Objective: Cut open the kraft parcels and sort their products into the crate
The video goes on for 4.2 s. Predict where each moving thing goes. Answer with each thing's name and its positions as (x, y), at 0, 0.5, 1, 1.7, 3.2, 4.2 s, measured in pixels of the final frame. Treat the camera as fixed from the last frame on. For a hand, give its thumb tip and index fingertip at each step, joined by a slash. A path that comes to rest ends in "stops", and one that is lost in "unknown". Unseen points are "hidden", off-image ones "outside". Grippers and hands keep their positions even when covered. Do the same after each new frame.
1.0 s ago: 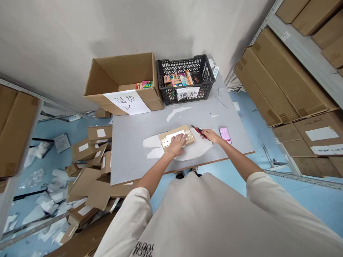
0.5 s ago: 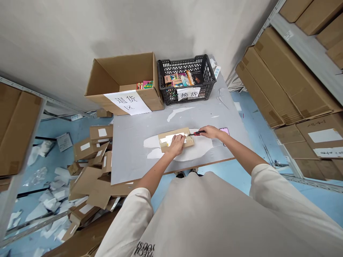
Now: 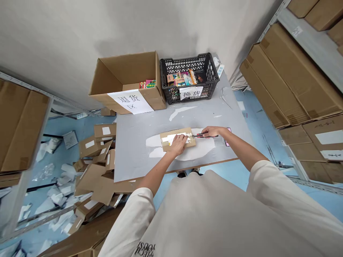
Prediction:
left hand: (183, 147)/(188, 138) (182, 147)/(188, 138) (183, 138)/(184, 129) (183, 137)/(184, 128) (168, 136)/(165, 127) (165, 147)/(164, 141)
right hand: (201, 138)/(205, 138) (199, 141)/(201, 142) (203, 135)/(201, 137) (200, 140)/(198, 135) (186, 131)/(184, 125) (200, 136)/(199, 129)

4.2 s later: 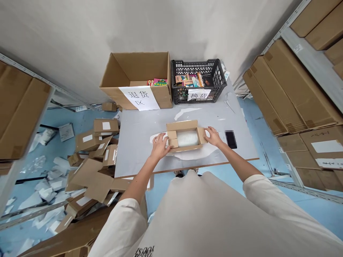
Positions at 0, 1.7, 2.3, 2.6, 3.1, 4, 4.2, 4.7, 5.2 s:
pale green and white product pouch: (188, 138) (178, 138) (181, 138) (182, 138) (188, 127) (221, 134) (219, 134) (218, 134) (221, 134)
left hand: (171, 145)/(170, 139) (172, 153)/(170, 144) (175, 154)/(175, 141) (176, 153)/(175, 140) (174, 153)/(173, 141) (172, 151)/(168, 141) (172, 151)/(168, 141) (174, 150)/(170, 140) (166, 150)/(163, 140)
right hand: (205, 136)/(204, 130) (179, 148)/(172, 148) (175, 149)/(174, 144) (180, 142)/(177, 139) (202, 124)/(205, 118) (232, 134)/(235, 136) (230, 135)/(234, 136) (229, 133)/(233, 134) (206, 140)/(200, 133)

